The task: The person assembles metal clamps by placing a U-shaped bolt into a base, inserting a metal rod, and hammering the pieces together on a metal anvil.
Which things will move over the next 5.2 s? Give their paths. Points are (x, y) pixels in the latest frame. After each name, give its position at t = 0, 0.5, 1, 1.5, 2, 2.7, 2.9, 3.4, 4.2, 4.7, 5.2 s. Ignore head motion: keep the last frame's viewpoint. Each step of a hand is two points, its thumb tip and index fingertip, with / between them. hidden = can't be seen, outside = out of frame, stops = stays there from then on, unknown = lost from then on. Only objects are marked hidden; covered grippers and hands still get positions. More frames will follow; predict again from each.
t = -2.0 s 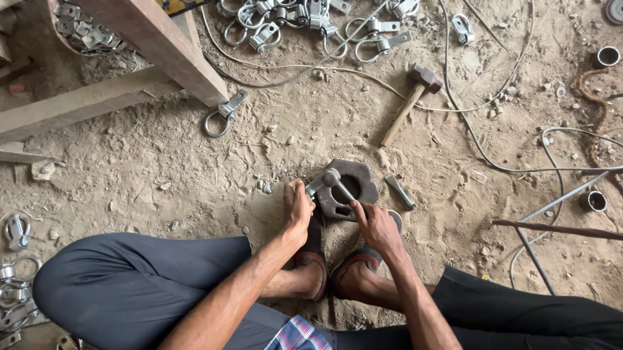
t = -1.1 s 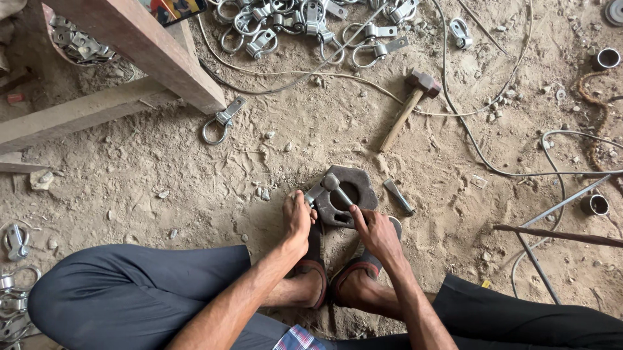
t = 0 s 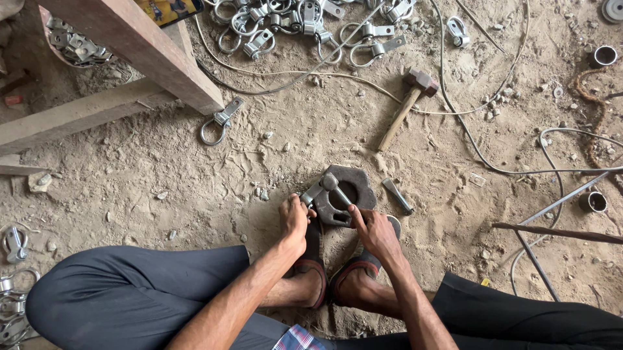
left hand: (293, 195)/(304, 204) (292, 197)/(304, 202) (296, 197)/(304, 201) (301, 198)/(307, 201) (299, 194)/(306, 202) (298, 196)/(308, 203) (297, 198)/(306, 199) (300, 198)/(298, 189) stops
right hand: (352, 209)/(355, 224) (351, 210)/(353, 218) (357, 208)/(359, 217) (355, 207)/(358, 218) (354, 207)/(355, 217) (355, 211)/(365, 217) (355, 211)/(361, 222) (355, 207)/(361, 219) (353, 207)/(352, 222) (356, 207)/(356, 213) (354, 206)/(358, 220)

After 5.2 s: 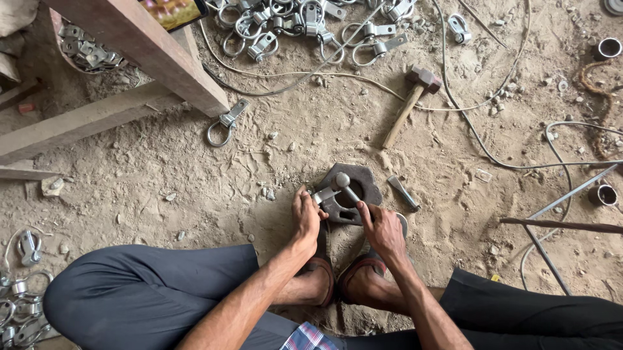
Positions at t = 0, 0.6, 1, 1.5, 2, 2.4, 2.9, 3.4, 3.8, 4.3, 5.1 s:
left hand: (303, 193)/(304, 185) (304, 194)/(304, 185) (302, 193)/(302, 184) (303, 193)/(305, 184) (303, 196)/(300, 188) (302, 193)/(313, 197) (302, 188)/(306, 191) (300, 189)/(305, 191) (301, 188)/(307, 191) stops

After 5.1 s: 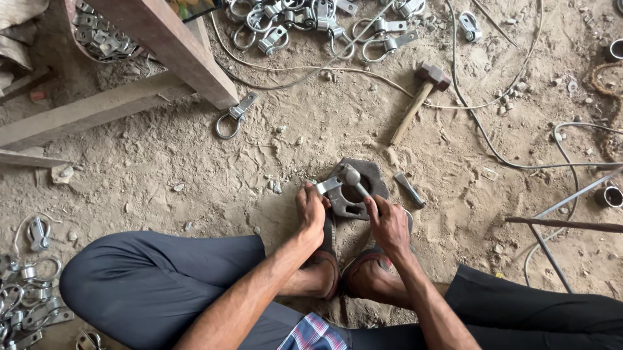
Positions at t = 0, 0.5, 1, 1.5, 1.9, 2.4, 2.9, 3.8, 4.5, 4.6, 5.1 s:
left hand: (307, 185)/(320, 189) (307, 183)/(320, 189) (305, 181)/(318, 188) (307, 182)/(320, 187) (305, 186)/(317, 194) (304, 183)/(315, 186) (300, 185)/(307, 180) (299, 183)/(303, 174) stops

